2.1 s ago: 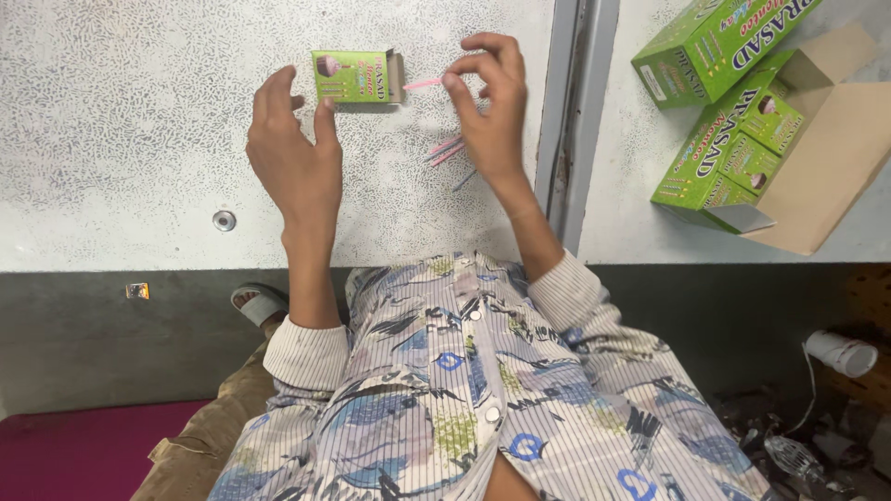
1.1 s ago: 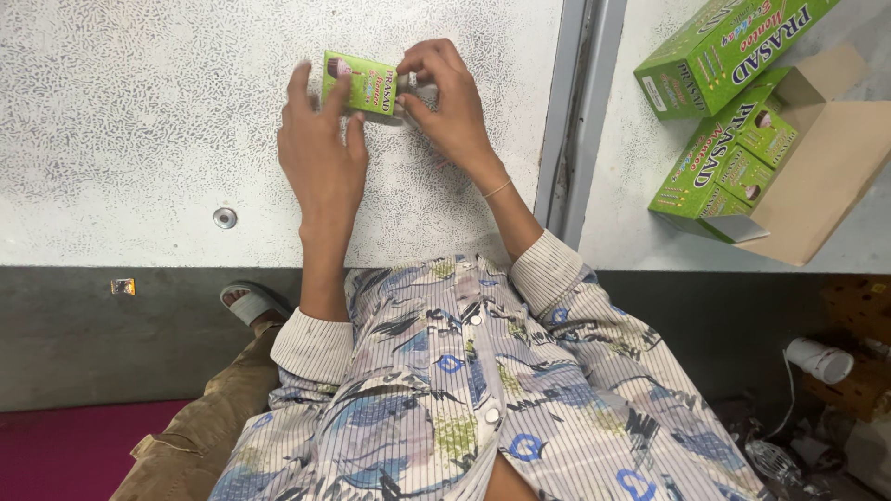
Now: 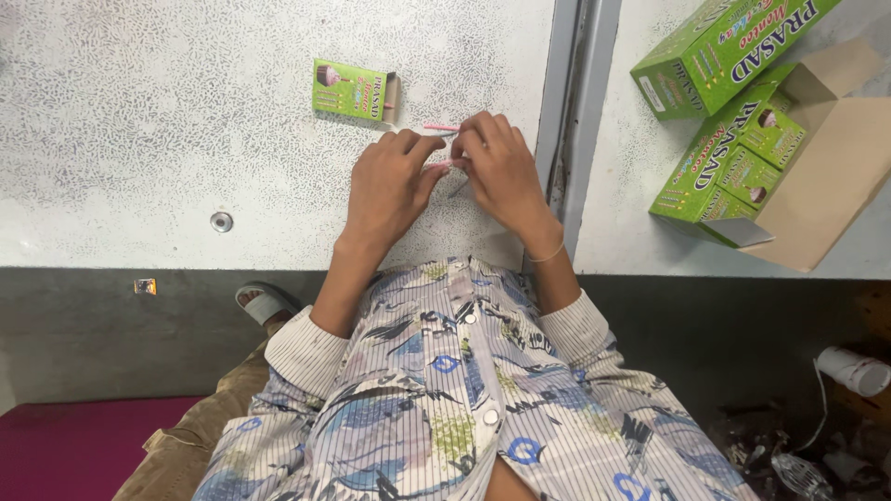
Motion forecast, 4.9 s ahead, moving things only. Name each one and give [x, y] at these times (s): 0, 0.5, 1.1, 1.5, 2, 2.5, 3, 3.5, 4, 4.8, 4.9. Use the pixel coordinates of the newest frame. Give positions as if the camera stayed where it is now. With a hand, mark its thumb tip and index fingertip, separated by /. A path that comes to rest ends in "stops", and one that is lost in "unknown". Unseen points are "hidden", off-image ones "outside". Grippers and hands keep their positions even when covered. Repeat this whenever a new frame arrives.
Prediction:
blue striped candle: [445, 135] [439, 132] [442, 132] [509, 202] [509, 194] [512, 193] [514, 191] [512, 187] [398, 90] stops
left hand: [443, 168]/[439, 148] [434, 153]/[435, 148] [435, 150]/[429, 115] [475, 209]/[468, 186] [471, 197]/[463, 183] [475, 197]/[468, 181] [475, 190]/[472, 175] [472, 186]/[472, 169] [335, 97]/[268, 55] [352, 125]/[317, 59] [354, 126]/[321, 64]
right hand: [456, 159]/[461, 153] [462, 136]/[453, 134] [461, 140]/[466, 134] [523, 188]/[547, 183] [529, 183]/[557, 178] [541, 191]/[554, 173] [540, 196]/[557, 181] [531, 175]/[551, 174] [416, 84]/[421, 83] [393, 89]/[396, 88] [391, 90]/[394, 87]

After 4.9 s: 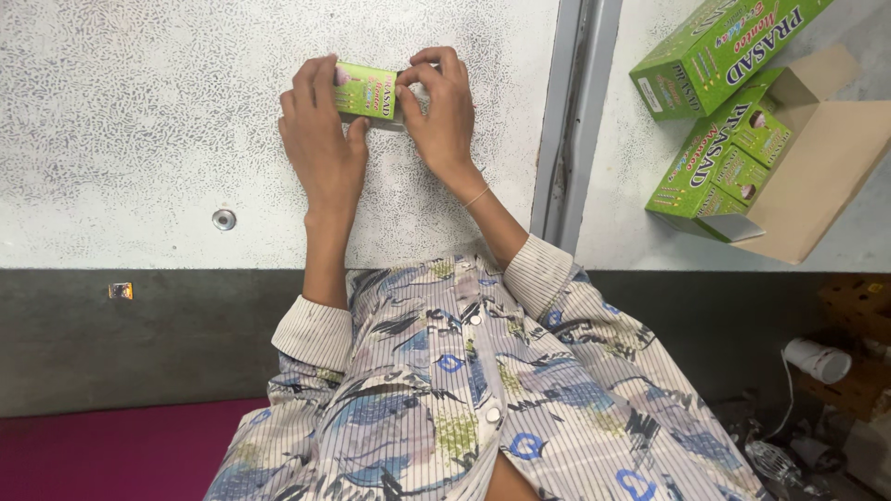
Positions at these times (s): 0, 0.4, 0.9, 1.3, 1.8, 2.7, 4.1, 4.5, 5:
pink striped candle: hidden hidden hidden [463, 103] [471, 120] [511, 165] [530, 179] stops
left hand: [362, 127]/[332, 63] [365, 125]/[341, 75] [367, 126]/[343, 75] [357, 132]/[337, 78] [425, 126]/[416, 85] [478, 163]/[481, 149] [493, 180]/[489, 157] [490, 177]/[492, 158] [494, 183]/[495, 167]
right hand: [400, 91]/[404, 88] [410, 105]/[413, 83] [416, 108]/[403, 94] [477, 104]/[467, 91] [492, 122]/[495, 121] [529, 165]/[548, 162] [538, 186]/[568, 180] [552, 177]/[563, 166] [559, 174]/[568, 164]

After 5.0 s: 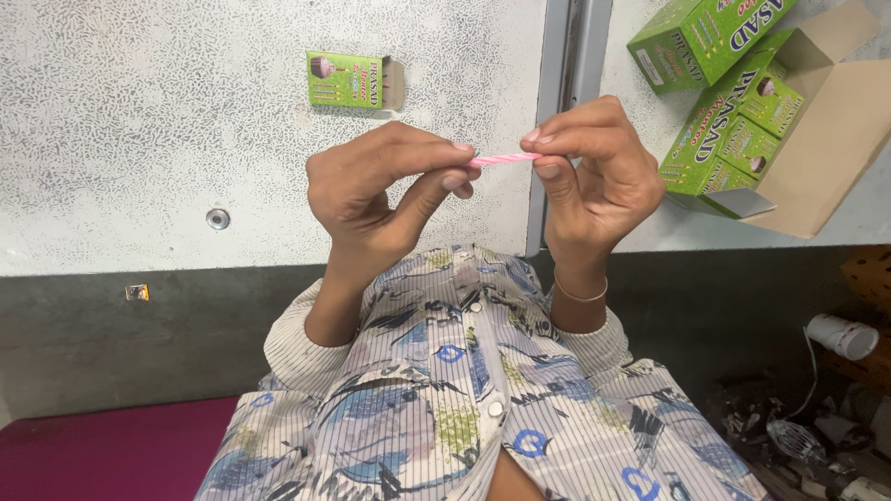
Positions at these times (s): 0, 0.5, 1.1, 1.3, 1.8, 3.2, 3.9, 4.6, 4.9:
small green candle box: [345, 81] [345, 81] [345, 81] [345, 81] [335, 68] [352, 54] stops
pink striped candle: [505, 159] [504, 160] [495, 156] [462, 96] [389, 76] hidden hidden hidden hidden
blue striped candle: [459, 167] [459, 167] [459, 167] [459, 167] hidden [468, 152] [468, 86] [498, 157] [503, 159]
left hand: [466, 166]/[464, 148] [469, 169]/[466, 151] [463, 157]/[461, 139] [385, 86]/[371, 52] [339, 99]/[284, 50] [419, 135]/[418, 117] [447, 98]/[449, 79] [464, 162]/[460, 142] [469, 167]/[466, 147]
right hand: [534, 153]/[546, 142] [535, 151]/[546, 147] [525, 148]/[538, 141] [501, 106]/[504, 104] [404, 75]/[402, 72] [482, 156]/[484, 151] [491, 94]/[503, 85] [529, 160]/[548, 149] [537, 159]/[553, 151]

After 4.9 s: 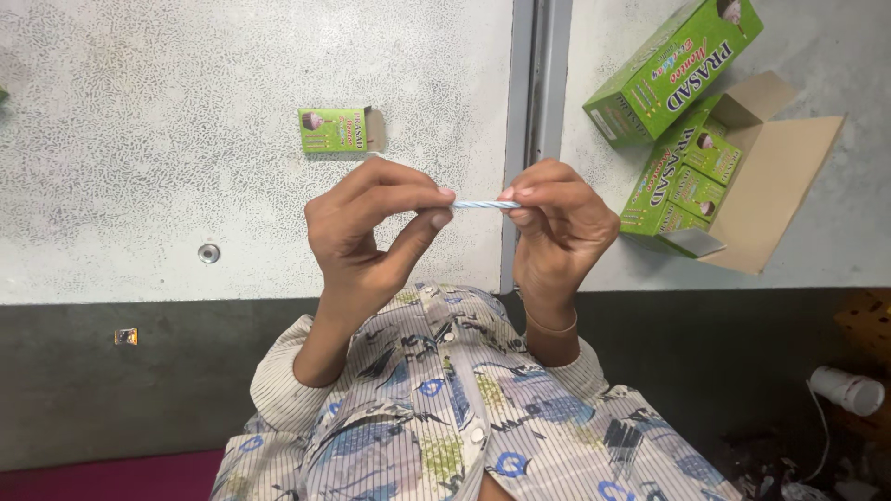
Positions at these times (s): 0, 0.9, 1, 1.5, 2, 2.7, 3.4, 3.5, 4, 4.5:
blue striped candle: [483, 205] [490, 213] [492, 208] [491, 202] [488, 201] [481, 197] [476, 182] [483, 180] [478, 167] [409, 124]
left hand: [450, 210]/[447, 194] [455, 213]/[456, 200] [456, 212]/[457, 199] [457, 206]/[456, 192] [459, 204]/[458, 188] [454, 201]/[452, 185] [454, 187]/[456, 170] [456, 185]/[457, 169] [449, 176]/[448, 152] [351, 165]/[303, 124]
right hand: [509, 204]/[522, 198] [523, 211]/[524, 207] [525, 209]/[525, 205] [522, 200]/[525, 199] [513, 201]/[522, 196] [506, 194]/[513, 190] [499, 181]/[511, 175] [505, 182]/[515, 176] [500, 168]/[504, 163] [422, 113]/[422, 112]

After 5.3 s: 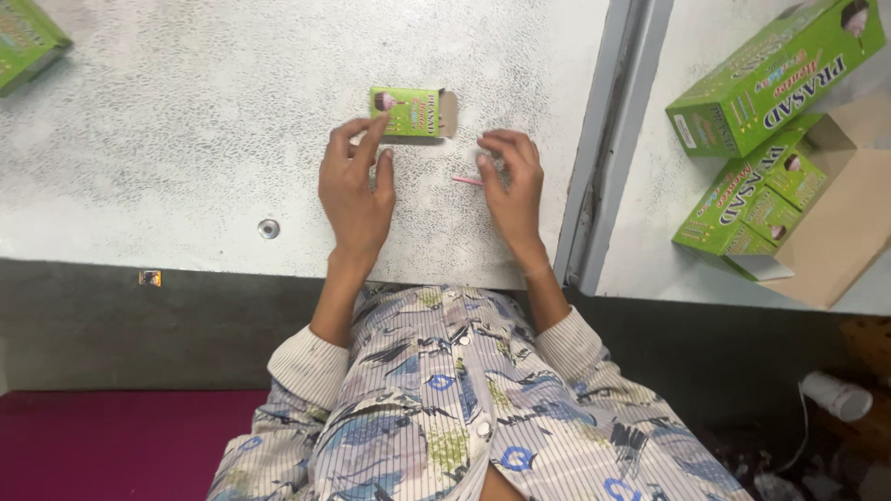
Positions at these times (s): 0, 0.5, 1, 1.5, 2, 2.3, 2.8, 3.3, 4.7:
small green candle box: [406, 113] [406, 113] [406, 113] [406, 113] [406, 113] [406, 113] [406, 113] [406, 113] [443, 130]
pink striped candle: [468, 180] [490, 176] [624, 214] [661, 220] [629, 211] [621, 215] [605, 209] [442, 118] hidden
left hand: [387, 155]/[383, 114] [477, 186]/[485, 155] [578, 217]/[578, 187] [592, 219]/[597, 199] [572, 207]/[566, 187] [563, 213]/[557, 192] [549, 206]/[542, 188] [395, 157]/[379, 49] [460, 149]/[452, 96]
right hand: [480, 157]/[477, 145] [502, 177]/[507, 175] [641, 210]/[675, 211] [682, 220]/[709, 218] [660, 204]/[682, 199] [655, 208]/[672, 199] [649, 204]/[663, 192] [471, 109]/[467, 110] [467, 129]/[473, 95]

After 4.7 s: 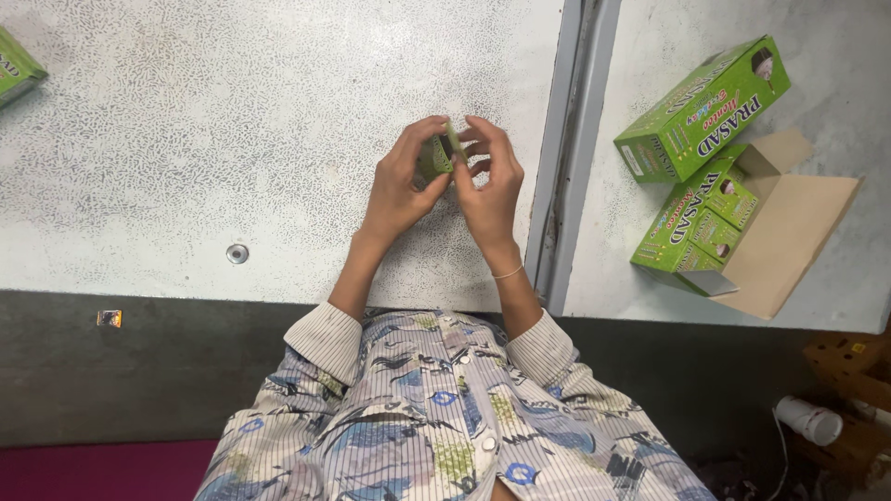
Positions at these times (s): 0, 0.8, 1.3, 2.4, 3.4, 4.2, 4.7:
small green candle box: [437, 153] [450, 154] [448, 151] outside outside stops
small green candle box: [729, 199] [729, 199] [729, 199] [729, 199] [729, 199] [743, 195] [740, 179]
left hand: [450, 174]/[444, 125] [461, 176]/[434, 105] [457, 165]/[455, 112] outside [89, 129]/[3, 49] [320, 166]/[292, 117] [318, 164]/[287, 118]
right hand: [456, 155]/[462, 125] [464, 148]/[471, 143] [457, 159]/[457, 145] [452, 189]/[454, 168] [517, 182]/[518, 163] [729, 157]/[729, 165] [731, 159]/[752, 172]

